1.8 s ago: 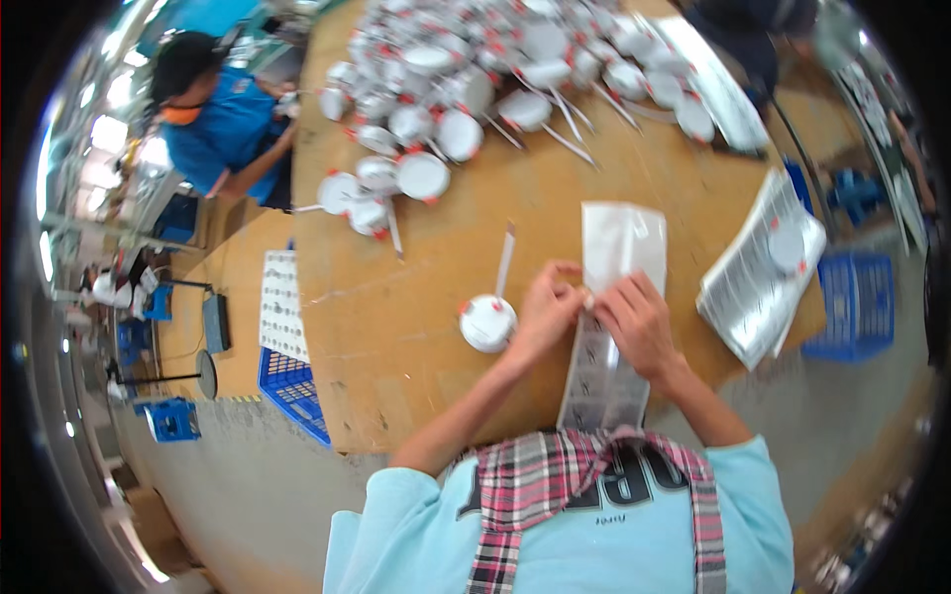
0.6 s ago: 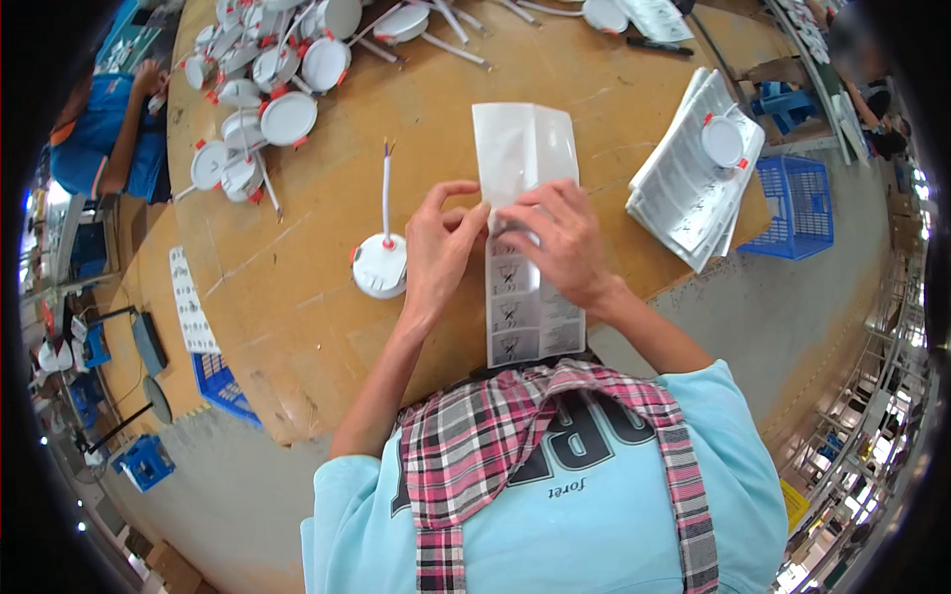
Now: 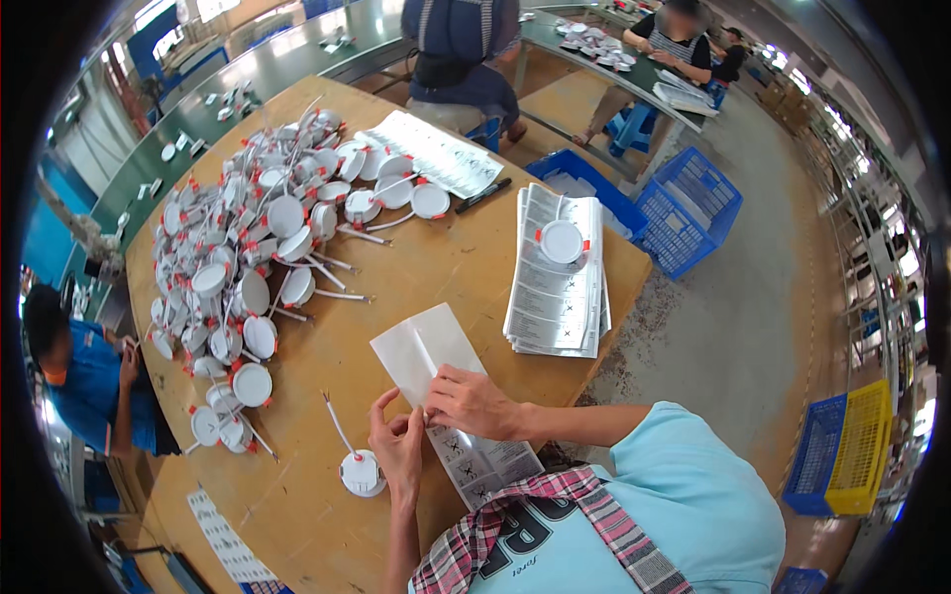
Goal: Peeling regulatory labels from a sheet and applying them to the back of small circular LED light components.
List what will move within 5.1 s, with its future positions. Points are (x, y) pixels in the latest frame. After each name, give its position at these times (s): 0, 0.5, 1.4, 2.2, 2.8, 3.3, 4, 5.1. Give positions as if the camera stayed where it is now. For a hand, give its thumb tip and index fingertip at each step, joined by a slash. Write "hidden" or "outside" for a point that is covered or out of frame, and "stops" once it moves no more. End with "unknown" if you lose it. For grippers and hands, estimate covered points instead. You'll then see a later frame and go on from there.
silver regulatory label: hidden hidden hidden hidden (470, 406) (491, 366) (415, 404) (378, 439)
white backing sheet with labels: (453, 401) (453, 403) (457, 404) (456, 402) (448, 407) (471, 411) stops
left hand: (418, 412)/(398, 394) (414, 413)/(398, 397) (420, 412)/(405, 394) (420, 412)/(404, 392) (407, 414)/(391, 395) (424, 417)/(405, 389) (386, 454)/(327, 440) (373, 446)/(372, 444)
right hand: (436, 420)/(441, 409) (436, 429)/(433, 416) (437, 421)/(438, 411) (437, 420)/(440, 408) (450, 421)/(452, 412) (476, 330)/(484, 321) (432, 395)/(435, 388) (394, 422)/(399, 417)

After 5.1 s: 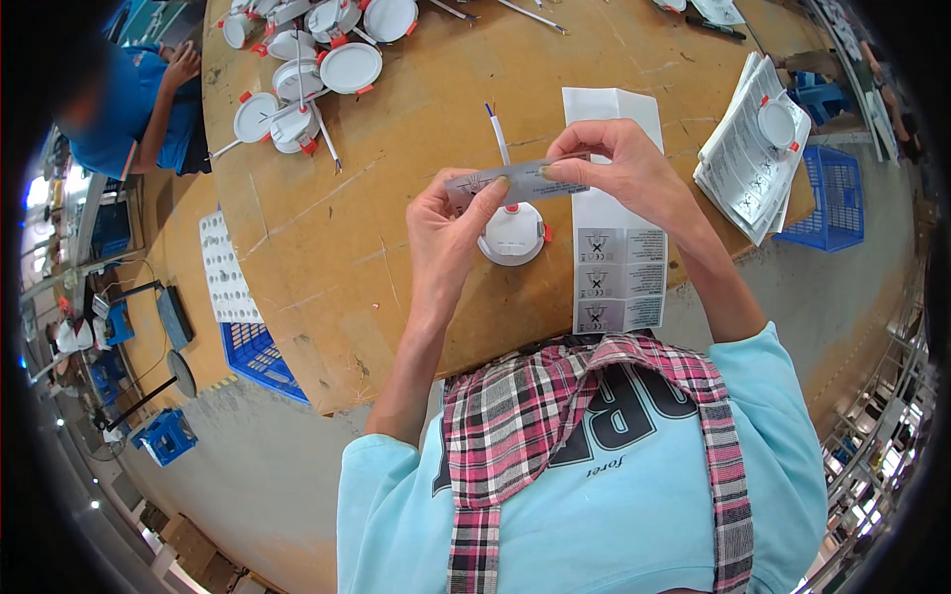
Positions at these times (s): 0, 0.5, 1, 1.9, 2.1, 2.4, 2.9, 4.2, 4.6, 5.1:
round white LED downlight with cable: (513, 233) (513, 233) (513, 233) (510, 225) (494, 228) (476, 211) (483, 215) (439, 214) (448, 205) (451, 207)
silver regulatory label: (517, 183) (512, 159) (507, 157) (509, 163) (512, 160) (508, 144) (501, 138) (487, 174) (494, 161) (500, 143)
left hand: (505, 189)/(498, 186) (491, 157)/(492, 158) (485, 156)/(486, 157) (496, 157)/(497, 157) (497, 163)/(494, 164) (498, 194)/(459, 162) (515, 213)/(481, 175) (513, 148)/(557, 115) (511, 141)/(517, 143) (481, 129)/(493, 128)
right hand: (552, 171)/(554, 170) (540, 142)/(536, 137) (533, 141)/(533, 139) (512, 151)/(522, 142) (507, 150)/(520, 144) (512, 138)/(525, 136) (505, 155)/(520, 133) (512, 170)/(523, 150) (517, 169)/(535, 144) (526, 141)/(528, 132)

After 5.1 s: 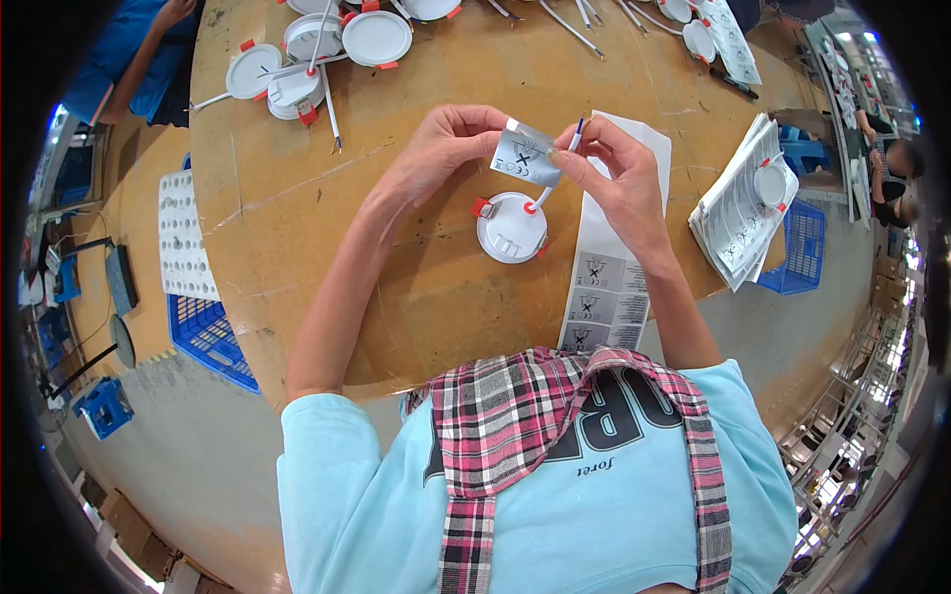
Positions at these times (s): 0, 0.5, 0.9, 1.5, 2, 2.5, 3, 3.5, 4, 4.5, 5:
round white LED downlight with cable: (511, 227) (514, 224) (514, 222) (517, 220) (517, 218) (516, 220) (515, 220) (513, 217) (501, 221) (492, 225) (499, 227)
left hand: (509, 137)/(518, 138) (504, 138)/(516, 132) (502, 138)/(512, 133) (505, 136)/(513, 133) (500, 131)/(516, 128) (516, 144)/(515, 137) (518, 145)/(514, 146) (503, 134)/(503, 129) (517, 146)/(520, 150) (516, 149)/(522, 149) (492, 180)/(486, 169)
right hand: (557, 161)/(558, 152) (562, 145)/(562, 138) (562, 143)/(562, 136) (562, 137)/(561, 136) (561, 137)/(562, 137) (554, 139)/(556, 131) (535, 156)/(531, 143) (543, 146)/(533, 146) (537, 151)/(528, 156) (528, 156)/(523, 157) (534, 180)/(539, 174)

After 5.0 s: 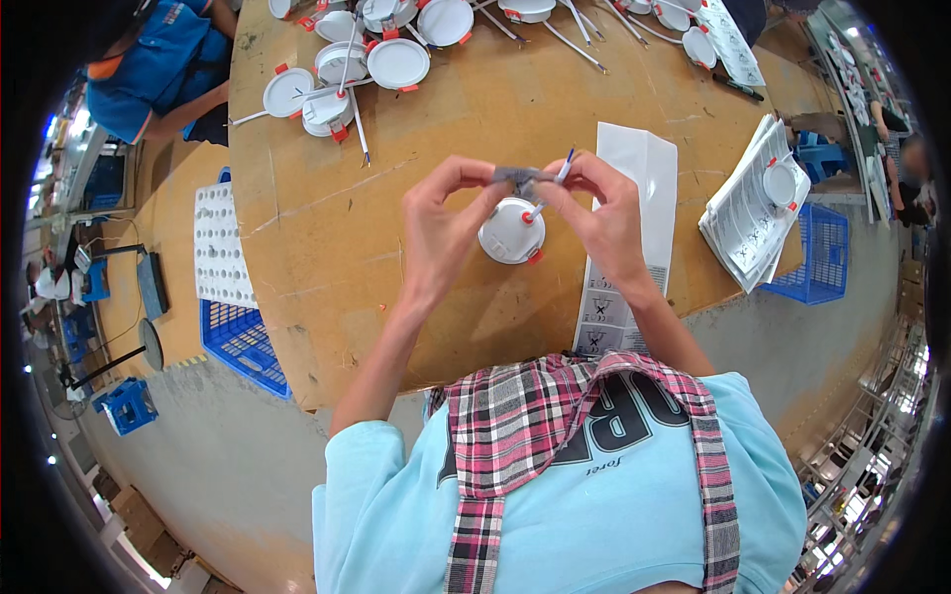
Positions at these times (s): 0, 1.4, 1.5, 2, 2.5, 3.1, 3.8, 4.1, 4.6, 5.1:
round white LED downlight with cable: (511, 230) (518, 268) (517, 270) (515, 273) (511, 273) (531, 272) (524, 264) stops
silver regulatory label: (523, 178) (514, 219) (513, 210) (507, 199) (504, 196) (558, 204) (569, 211) (570, 210) (565, 194) (558, 195)
left hand: (503, 187)/(498, 177) (488, 231)/(485, 211) (484, 227)/(487, 211) (459, 198)/(479, 192) (488, 220)/(490, 216) (528, 234)/(532, 228) (565, 197)/(568, 190) (566, 199)/(567, 190) (538, 210)/(537, 197) (523, 215)/(522, 212)
right hand: (541, 186)/(547, 181) (537, 213)/(534, 209) (535, 201)/(531, 196) (526, 191)/(523, 175) (523, 188)/(532, 151) (558, 222)/(562, 221) (586, 210)/(574, 213) (591, 204)/(578, 207) (572, 208)/(561, 212) (551, 216)/(551, 213)

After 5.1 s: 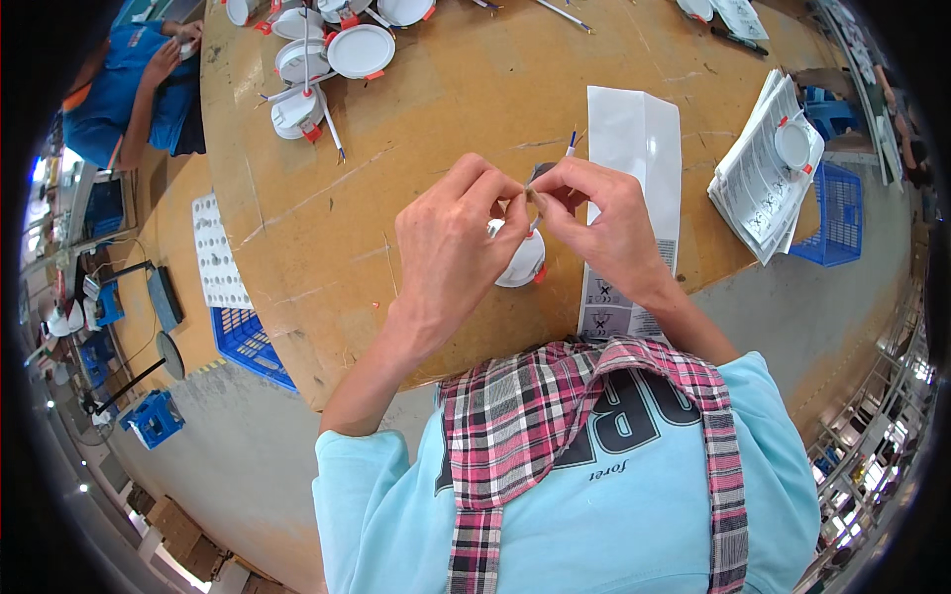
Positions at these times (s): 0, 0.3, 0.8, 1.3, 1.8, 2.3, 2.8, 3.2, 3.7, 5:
silver regulatory label: (541, 178) (543, 177) (543, 176) (543, 179) (548, 179) (540, 185) (544, 188) (538, 182) (538, 182) (569, 214)
left hand: (511, 199)/(508, 196) (513, 198)/(514, 195) (518, 199)/(513, 197) (514, 203)/(517, 206) (516, 205)/(515, 205) (499, 185)/(504, 183) (521, 176)/(523, 167) (513, 167)/(522, 152) (526, 207)/(515, 178) (558, 204)/(565, 178)
right hand: (541, 197)/(541, 194) (543, 199)/(539, 198) (542, 203)/(543, 198) (543, 208)/(540, 206) (543, 212)/(543, 208) (554, 214)/(545, 209) (558, 218)/(552, 211) (582, 215)/(568, 219) (595, 185)/(575, 201) (579, 188)/(568, 200)

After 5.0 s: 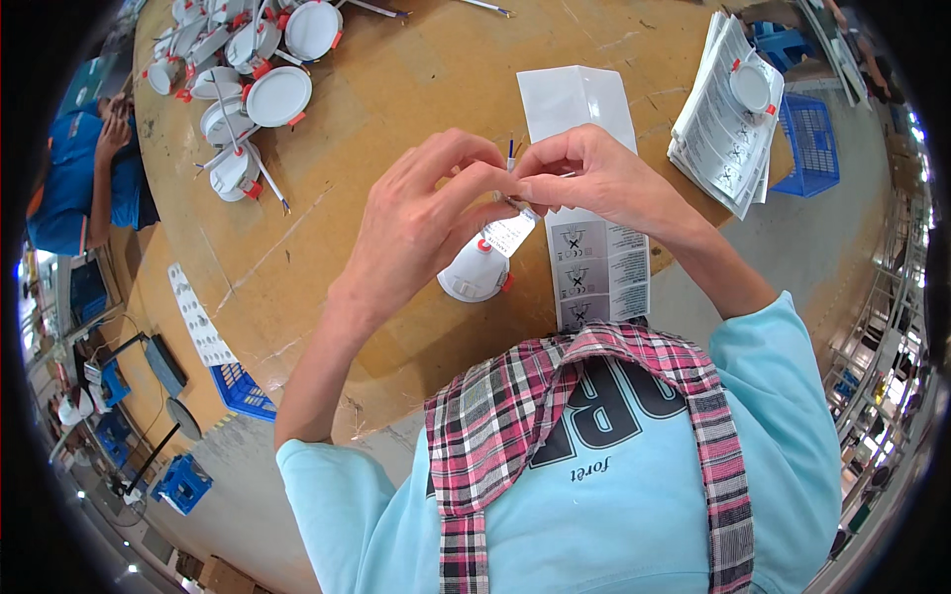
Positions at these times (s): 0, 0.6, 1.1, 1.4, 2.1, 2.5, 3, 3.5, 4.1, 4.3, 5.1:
round white LED downlight with cable: (474, 267) (476, 257) (485, 252) (486, 251) (490, 256) (490, 256) (491, 254) (493, 252) (493, 250) (493, 216) (492, 205)
silver regulatory label: (508, 227) (509, 222) (510, 218) (509, 217) (511, 210) (518, 222) (513, 221) (512, 227) (512, 222) (513, 226) (521, 190)
left hand: (502, 211)/(502, 184) (495, 216)/(493, 187) (494, 211)/(490, 189) (498, 213)/(492, 191) (495, 229)/(497, 199) (496, 235)/(494, 217) (493, 228)/(489, 211) (495, 231)/(492, 213) (498, 231)/(505, 211) (494, 232)/(493, 208) (495, 211)/(489, 187)
right hand: (520, 189)/(514, 203) (516, 193)/(504, 200) (525, 195)/(520, 208) (527, 195)/(520, 207) (521, 204)/(516, 203) (521, 208)/(513, 210) (530, 219)/(523, 217) (530, 217)/(524, 220) (528, 209)/(520, 215) (550, 171)/(540, 186) (531, 178)/(517, 182)

